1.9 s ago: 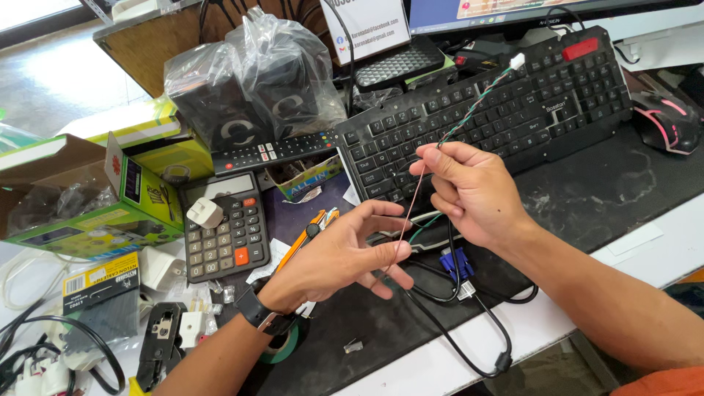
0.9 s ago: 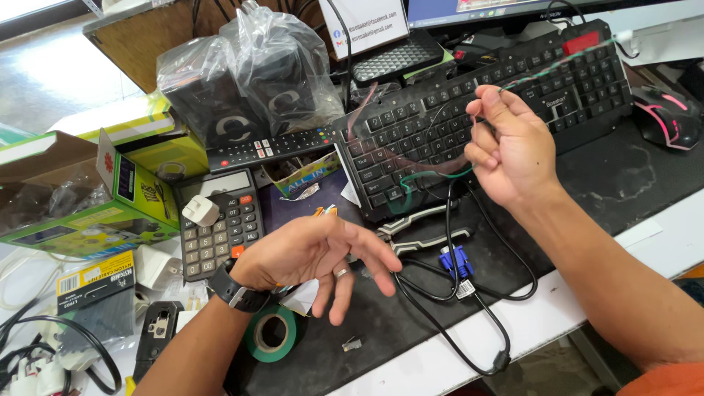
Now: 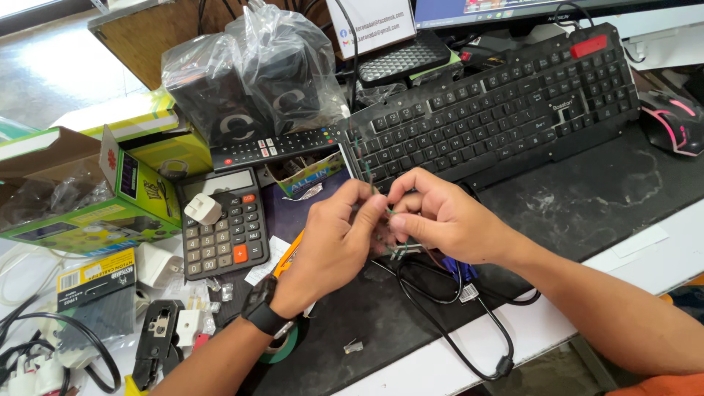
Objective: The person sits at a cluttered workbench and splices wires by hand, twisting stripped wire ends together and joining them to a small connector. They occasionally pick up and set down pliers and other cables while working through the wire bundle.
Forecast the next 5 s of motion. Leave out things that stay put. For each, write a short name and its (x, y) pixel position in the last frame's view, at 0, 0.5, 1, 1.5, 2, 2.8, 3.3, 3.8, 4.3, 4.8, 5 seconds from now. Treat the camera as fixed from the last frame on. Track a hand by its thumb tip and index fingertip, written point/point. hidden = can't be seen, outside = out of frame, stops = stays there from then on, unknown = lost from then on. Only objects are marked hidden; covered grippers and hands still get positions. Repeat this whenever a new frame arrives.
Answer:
twisted green, brown and black wires with white connector: (386, 209) (382, 198) (339, 169) (351, 179) (358, 183) (384, 197) (394, 202) (395, 209) (406, 198) (395, 200) (385, 218)
left hand: (382, 199)/(381, 210) (377, 199)/(373, 205) (331, 168)/(332, 168) (354, 184)/(355, 180) (363, 189)/(361, 178) (380, 206)/(380, 185) (393, 239)/(388, 180) (395, 232)/(385, 181) (402, 228)/(399, 216) (404, 218)/(392, 215) (390, 200)/(372, 192)
right hand: (399, 221)/(392, 203) (398, 210)/(395, 205) (393, 224)/(396, 221) (414, 182)/(412, 147) (444, 176)/(429, 148) (427, 178)/(418, 178) (402, 200)/(399, 212) (400, 209)/(398, 205) (412, 187)/(412, 181) (404, 203)/(396, 192) (394, 226)/(387, 218)

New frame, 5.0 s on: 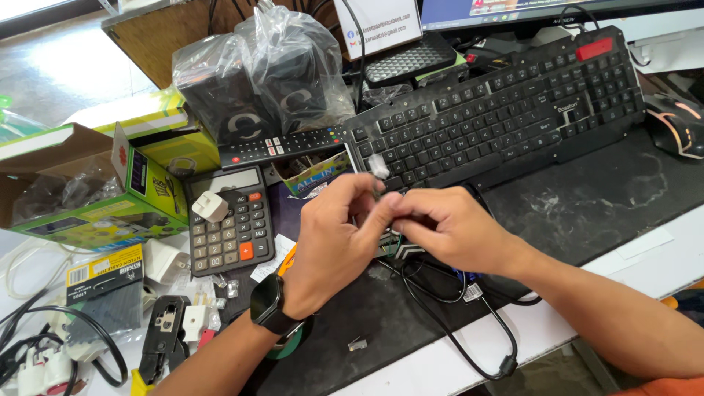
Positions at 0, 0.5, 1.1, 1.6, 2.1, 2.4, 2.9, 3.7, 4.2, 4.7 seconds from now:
twisted green, brown and black wires with white connector: (389, 218) (386, 219) (454, 136) (488, 114) (455, 135) (432, 163) (397, 203) (386, 199) (347, 172) (343, 174)
left hand: (394, 199)/(376, 191) (340, 167)/(364, 183) (401, 210)/(415, 228) (411, 251)/(426, 259) (394, 201)/(403, 210) (349, 171)/(378, 177) (399, 208)/(392, 202) (380, 201)/(370, 203) (343, 171)/(342, 167) (339, 175)/(342, 172)
right hand: (398, 225)/(391, 218) (402, 230)/(396, 228) (463, 135)/(458, 133) (497, 112)/(493, 112) (466, 132)/(459, 135) (442, 165)/(434, 169) (412, 217)/(406, 218) (401, 210)/(405, 205) (402, 229)/(392, 231) (408, 196)/(403, 178)

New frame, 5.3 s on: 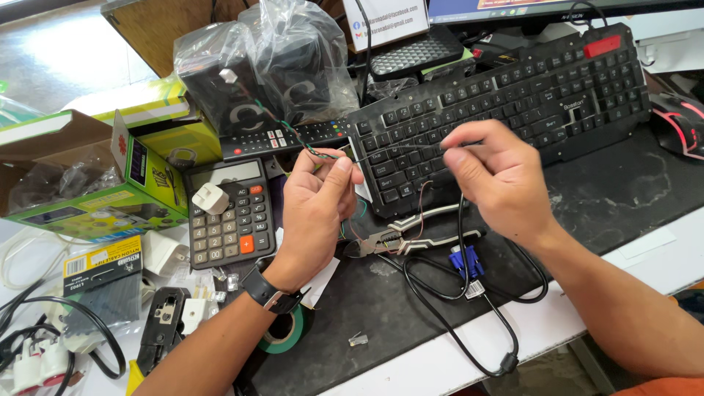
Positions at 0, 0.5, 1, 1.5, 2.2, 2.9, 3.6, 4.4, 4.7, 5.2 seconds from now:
twisted green, brown and black wires with white connector: (345, 161) (383, 201) (398, 209) (400, 219) (406, 204) (414, 189) (397, 211) (399, 206) (392, 208) (389, 221)
left hand: (341, 164)/(342, 159) (393, 217)/(390, 173) (398, 236)/(396, 168) (394, 238)/(388, 164) (400, 224)/(392, 205) (417, 256)/(435, 242) (399, 237)/(401, 230) (392, 235)/(402, 210) (425, 275)/(395, 263) (359, 172)/(356, 166)
right hand: (452, 156)/(448, 148) (431, 191)/(421, 182) (408, 221)/(395, 202) (406, 224)/(403, 220) (410, 211)/(402, 207) (413, 187)/(415, 185) (399, 233)/(395, 211) (396, 237)/(386, 225) (402, 224)/(388, 212) (400, 235)/(393, 198)

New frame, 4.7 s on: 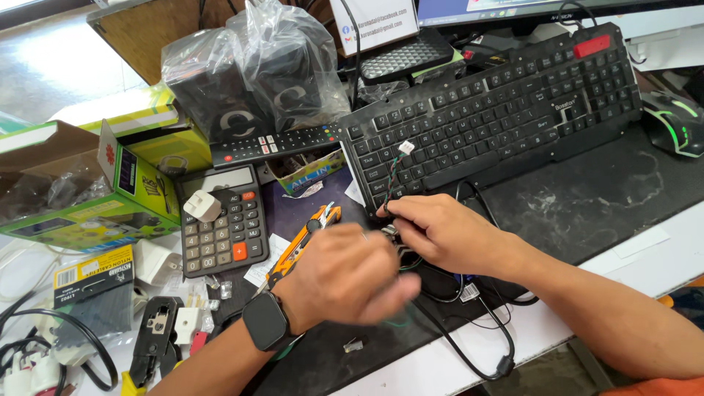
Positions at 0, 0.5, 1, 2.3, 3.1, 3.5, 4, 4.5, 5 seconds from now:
twisted green, brown and black wires with white connector: (386, 211) (383, 225) (376, 247) (427, 162) (391, 204) (387, 203) (374, 201) (366, 198) (368, 198)
left hand: (420, 279)/(389, 267) (352, 176)/(349, 170) (347, 180)/(351, 169) (381, 242)/(397, 235) (393, 216)/(387, 207) (389, 206)/(389, 206) (377, 205)/(374, 209) (364, 198)/(366, 198) (367, 199)/(369, 195)
right hand: (397, 227)/(382, 215) (395, 238)/(387, 201) (390, 257)/(386, 233) (435, 160)/(435, 146) (403, 211)/(400, 195) (400, 213)/(398, 196) (398, 216)/(397, 212) (388, 234)/(389, 227) (401, 213)/(393, 221)

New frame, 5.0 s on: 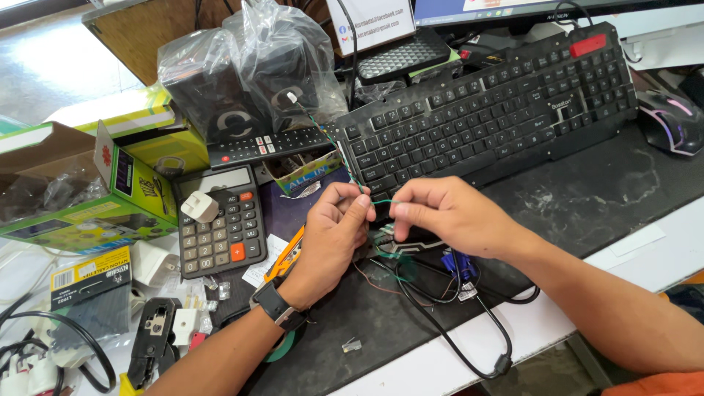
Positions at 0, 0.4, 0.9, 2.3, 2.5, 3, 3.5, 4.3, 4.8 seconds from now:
twisted green, brown and black wires with white connector: (366, 198) (367, 197) (387, 213) (398, 202) (402, 201) (402, 199) (390, 215) (379, 206) (371, 201)
left hand: (365, 198)/(367, 195) (368, 199)/(369, 196) (386, 221)/(381, 215) (386, 214)/(382, 207) (393, 227)/(395, 219) (406, 242)/(406, 227) (387, 215)/(388, 221) (377, 204)/(378, 217) (373, 201)/(372, 207)
right hand: (399, 212)/(391, 220) (402, 200)/(397, 199) (397, 236)/(400, 219) (403, 205)/(403, 208) (401, 201)/(403, 210) (403, 203)/(398, 190) (394, 233)/(395, 209) (398, 225)/(400, 218) (403, 222)/(392, 232)

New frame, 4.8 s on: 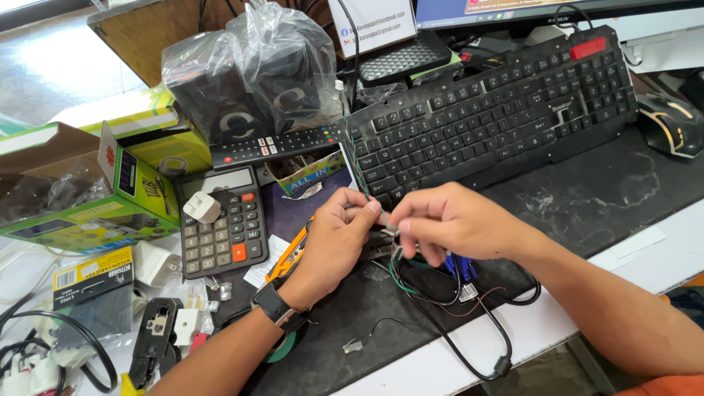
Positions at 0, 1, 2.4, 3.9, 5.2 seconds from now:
twisted green, brown and black wires with white connector: (372, 202) (372, 201) (392, 196) (400, 200) (412, 180)
left hand: (375, 203)/(373, 208) (375, 206)/(375, 204) (382, 208)/(389, 201) (390, 220)/(382, 184) (398, 225)/(405, 222)
right hand: (404, 224)/(393, 233) (405, 210)/(397, 199) (418, 210)/(401, 211) (404, 209)/(398, 210) (417, 187)/(408, 179)

